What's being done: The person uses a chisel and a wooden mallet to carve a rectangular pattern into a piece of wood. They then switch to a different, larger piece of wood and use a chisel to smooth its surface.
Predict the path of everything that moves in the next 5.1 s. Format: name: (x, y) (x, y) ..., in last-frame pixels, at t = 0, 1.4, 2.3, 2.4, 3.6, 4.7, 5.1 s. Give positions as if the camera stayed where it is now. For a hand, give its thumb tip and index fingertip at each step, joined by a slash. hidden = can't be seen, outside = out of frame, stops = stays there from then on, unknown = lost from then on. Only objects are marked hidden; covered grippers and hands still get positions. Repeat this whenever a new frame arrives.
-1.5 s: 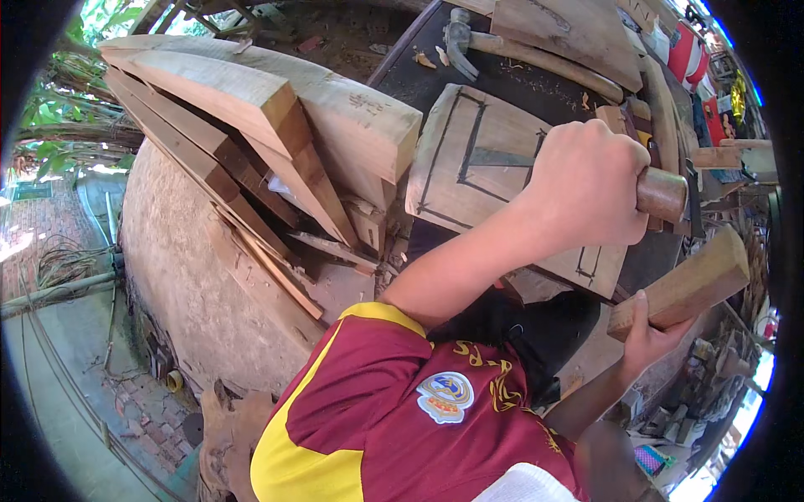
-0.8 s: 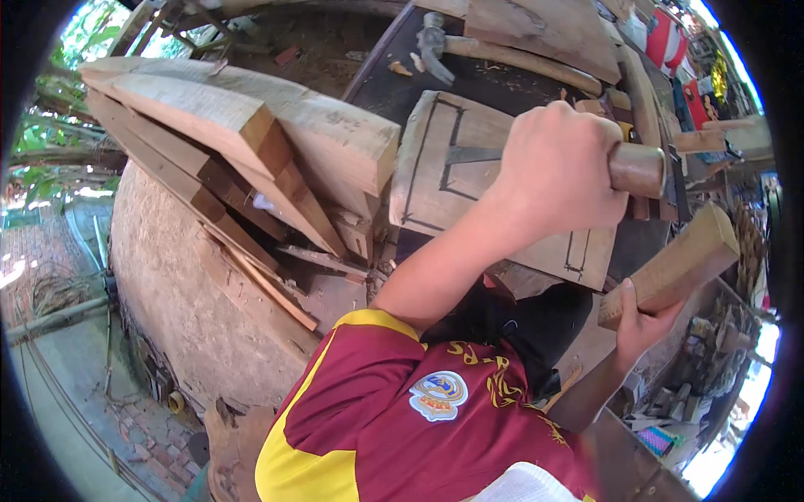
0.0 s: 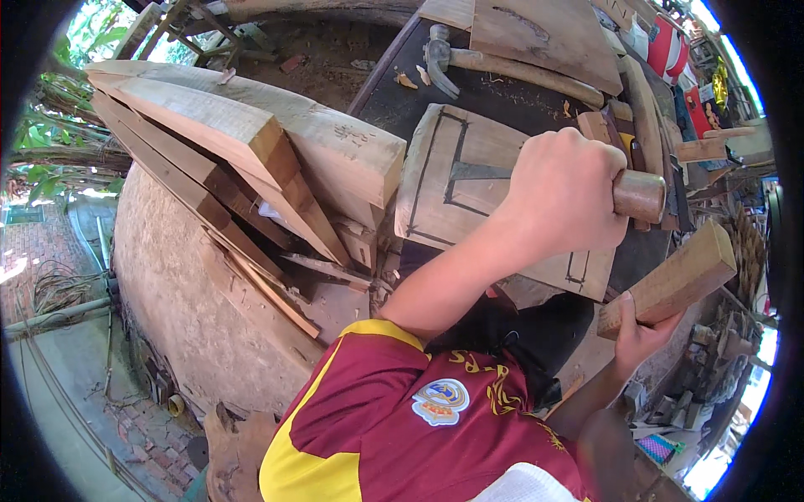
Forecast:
chisel with wooden handle: (634, 195) (626, 188) (627, 159) (628, 159) (634, 168) (628, 173) (624, 153)
wooden block mallet: (672, 281) (675, 268) (704, 253) (707, 255) (715, 254) (660, 201) (676, 229)
left hand: (604, 204)/(596, 189) (600, 197)/(591, 182) (603, 173)/(595, 156) (604, 173)/(596, 156) (606, 181)/(599, 163) (600, 181)/(593, 166) (601, 161)/(597, 148)
right hand: (631, 293)/(680, 286) (635, 286)/(680, 279) (659, 263)/(705, 260) (663, 261)/(709, 259) (706, 238)/(736, 238) (633, 238)/(684, 228) (633, 262)/(678, 250)

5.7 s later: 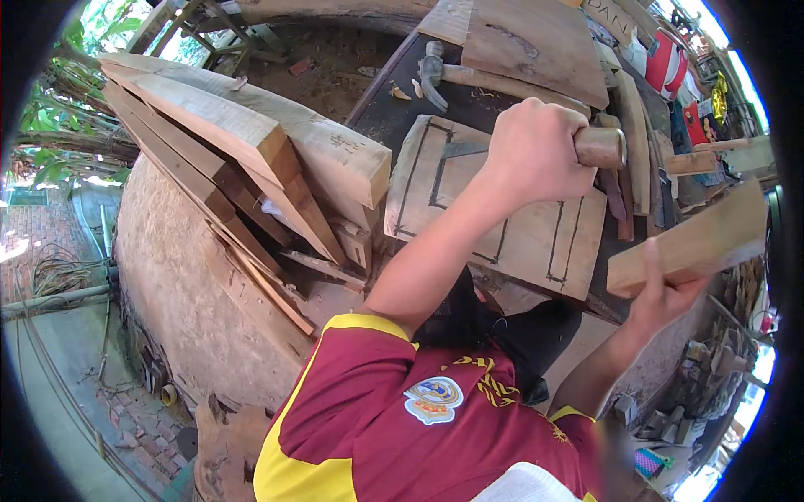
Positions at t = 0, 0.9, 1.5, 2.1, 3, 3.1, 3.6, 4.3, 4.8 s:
chisel with wooden handle: (595, 147) (599, 155) (595, 163) (590, 143) (597, 144) (598, 147) (542, 334) (448, 272) (475, 312)
wooden block mallet: (691, 245) (637, 182) (601, 221) (696, 221) (687, 207) (687, 218) (638, 308) (607, 271) (598, 276)
left hand: (576, 159)/(572, 143) (577, 167)/(571, 151) (576, 169)/(571, 156) (574, 153)/(569, 140) (572, 156)/(569, 141) (571, 157)/(569, 143) (523, 318)/(528, 300) (462, 280)/(446, 269) (469, 321)/(467, 305)
right hand: (656, 239)/(699, 242) (618, 229)/(659, 201) (600, 269)/(626, 213) (658, 241)/(703, 240) (650, 211)/(688, 205) (647, 214)/(688, 212) (609, 332)/(643, 320) (593, 302)/(627, 278) (586, 308)/(622, 279)

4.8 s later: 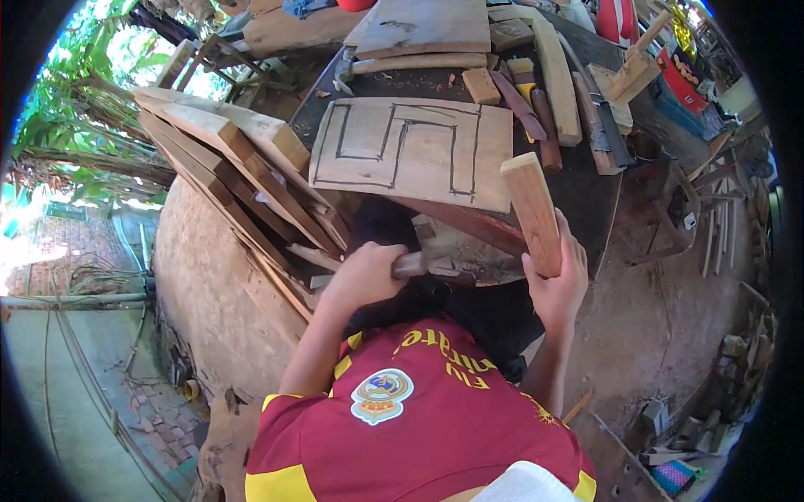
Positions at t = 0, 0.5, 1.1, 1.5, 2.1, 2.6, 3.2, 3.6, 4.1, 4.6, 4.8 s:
chisel with wooden handle: (407, 265) (338, 251) (381, 235) (387, 246) (291, 244) (449, 260) (454, 160) (439, 158) (440, 155) (456, 163) (444, 166)
wooden block mallet: (533, 215) (545, 218) (582, 255) (589, 254) (578, 257) (579, 255) (601, 241) (644, 278) (610, 205) (576, 222) (529, 200)
wooden board with black drawn pattern: (412, 148) (412, 148) (412, 148) (388, 145) (397, 158) (314, 146) stops
left hand: (399, 272)/(399, 258) (343, 254)/(344, 236) (370, 233)/(395, 211) (367, 240)/(391, 208) (355, 243)/(373, 212) (432, 248)/(463, 207) (450, 170)/(433, 155) (431, 163)/(422, 152) (429, 165)/(420, 153) (439, 170)/(430, 158) (429, 169)/(421, 158)
right hand: (533, 257)/(561, 211) (539, 265)/(566, 216) (546, 272)/(574, 253) (547, 275)/(575, 258) (546, 280)/(569, 258) (547, 278)/(571, 249) (552, 274)/(579, 256) (630, 254)/(682, 244) (560, 212)/(608, 213) (520, 228)/(576, 205) (510, 250)/(550, 202)

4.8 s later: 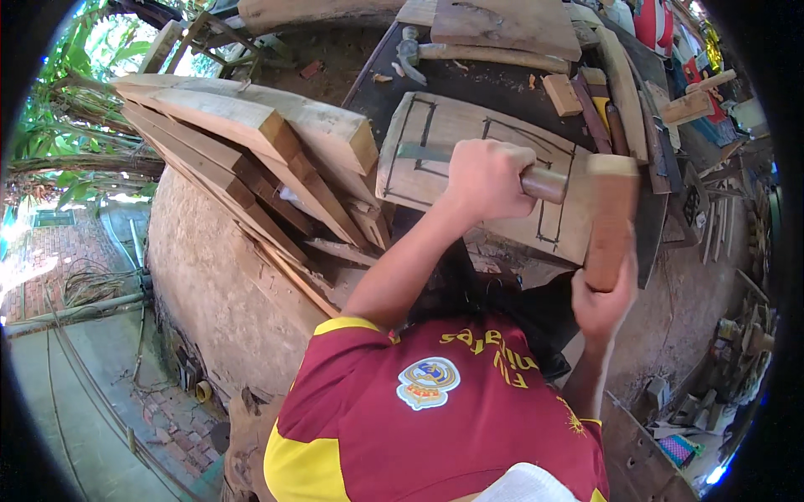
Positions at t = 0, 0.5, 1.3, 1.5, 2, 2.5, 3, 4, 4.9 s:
chisel with wooden handle: (541, 183) (556, 168) (562, 159) (558, 165) (527, 150) (565, 144) (558, 126) (538, 125) (552, 81)
wooden block mallet: (609, 222) (679, 264) (675, 251) (626, 198) (647, 217) (651, 244) (700, 260) (586, 184) (670, 214)
left hand: (524, 183)/(518, 171) (540, 175)/(533, 162) (543, 167)/(538, 152) (540, 170)/(536, 158) (509, 157)/(507, 145) (551, 152)/(544, 138) (546, 138)/(532, 126) (526, 136)/(521, 126) (550, 99)/(540, 86)
right hand: (588, 266)/(629, 229) (643, 273)/(689, 265) (625, 240)/(673, 244) (591, 244)/(639, 223) (607, 243)/(654, 224) (618, 261)/(658, 245) (667, 237)/(705, 252) (576, 239)/(613, 193) (633, 244)/(683, 225)

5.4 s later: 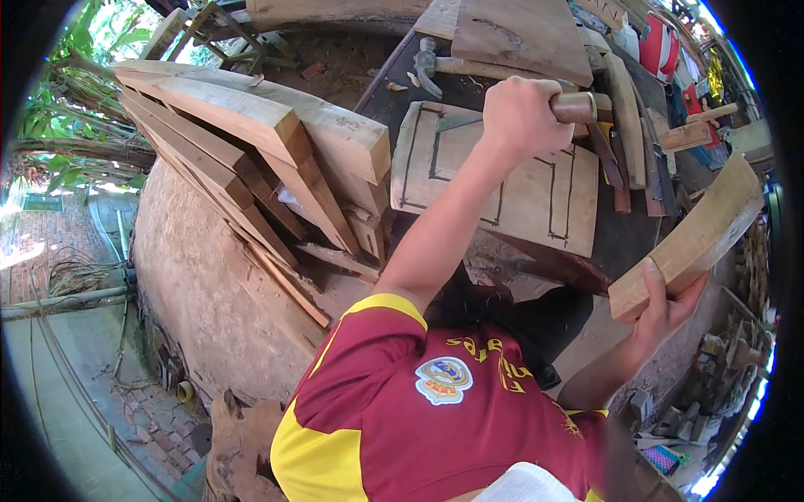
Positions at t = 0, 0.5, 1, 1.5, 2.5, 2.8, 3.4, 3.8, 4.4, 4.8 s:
chisel with wooden handle: (570, 108) (568, 114) (570, 121) (568, 127) (512, 230) (393, 230) (392, 268) (468, 258) (595, 192) (587, 162)
wooden block mallet: (691, 238) (617, 143) (614, 161) (628, 175) (620, 239) (615, 265) (620, 278) (625, 272) (635, 273) (633, 272)
wooden board with black drawn pattern: (518, 183) (518, 183) (518, 183) (518, 183) (518, 183) (527, 172) (518, 209) (518, 215) stops
left hand: (562, 118)/(550, 110) (557, 122)/(548, 112) (553, 128)/(549, 117) (551, 135)/(549, 124) (497, 239)/(505, 216) (465, 221)/(484, 192) (464, 270)/(489, 242) (541, 326)/(567, 305) (575, 193)/(591, 173) (569, 169)/(575, 149)
right hand: (654, 259)/(701, 245) (617, 198)/(665, 176) (602, 216)/(642, 175) (611, 231)/(647, 192) (588, 265)/(626, 246) (583, 282)/(614, 267) (589, 291)/(618, 281) (592, 291)/(621, 280) (600, 289)/(634, 279) (601, 291)/(629, 276)

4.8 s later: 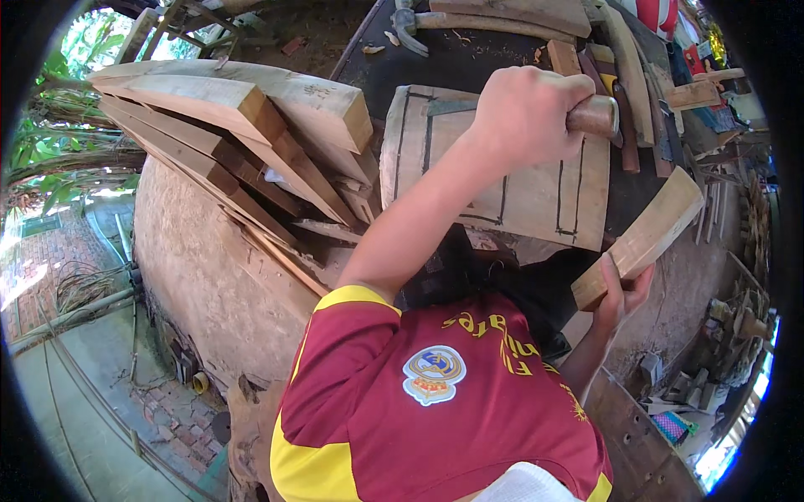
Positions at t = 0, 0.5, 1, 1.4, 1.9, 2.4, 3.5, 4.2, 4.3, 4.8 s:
chisel with wooden handle: (589, 115) (580, 87) (578, 103) (561, 102) (567, 115) (570, 108) (479, 217) (524, 140) (511, 83) (502, 22)
wooden block mallet: (643, 236) (700, 230) (626, 149) (610, 155) (655, 179) (628, 146) (634, 254) (608, 255) (604, 253) (589, 276)
wooden board with black drawn pattern: (513, 186) (513, 186) (513, 186) (513, 186) (513, 186) (513, 186) (567, 178) (627, 181) (600, 142) (557, 99)
left hand: (570, 124)/(576, 101) (577, 97)/(557, 84) (565, 110)/(558, 97) (552, 109)/(545, 100) (555, 117)/(551, 108) (553, 113)/(551, 103) (469, 223)/(489, 195) (497, 139)/(532, 116) (495, 93)/(517, 65) (522, 45)/(503, 9)
right hand: (610, 256)/(639, 240) (687, 200)/(725, 215) (610, 203)/(656, 175) (610, 217)/(651, 178) (608, 216)/(654, 202) (614, 197)/(657, 182) (615, 285)/(645, 273) (586, 285)/(616, 267) (585, 285)/(614, 266) (570, 309)/(601, 288)

